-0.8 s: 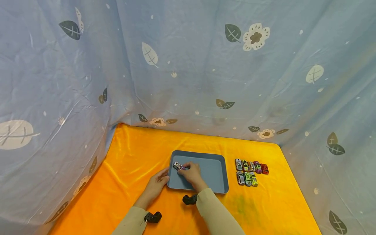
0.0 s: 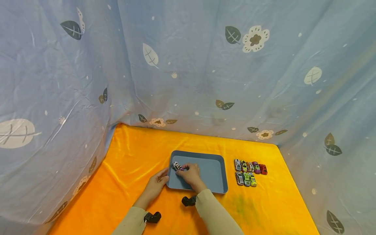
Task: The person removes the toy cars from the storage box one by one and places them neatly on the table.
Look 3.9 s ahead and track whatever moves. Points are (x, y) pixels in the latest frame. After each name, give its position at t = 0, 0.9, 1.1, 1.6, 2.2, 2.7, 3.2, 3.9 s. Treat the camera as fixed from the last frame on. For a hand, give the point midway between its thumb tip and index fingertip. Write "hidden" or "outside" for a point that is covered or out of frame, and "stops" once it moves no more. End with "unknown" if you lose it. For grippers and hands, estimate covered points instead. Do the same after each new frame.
black, white and purple toy car: (178, 167) (227, 166) (242, 172) (265, 178) (262, 177) (260, 177) stops
right hand: (180, 172) (229, 170) (243, 174) (266, 181) stops

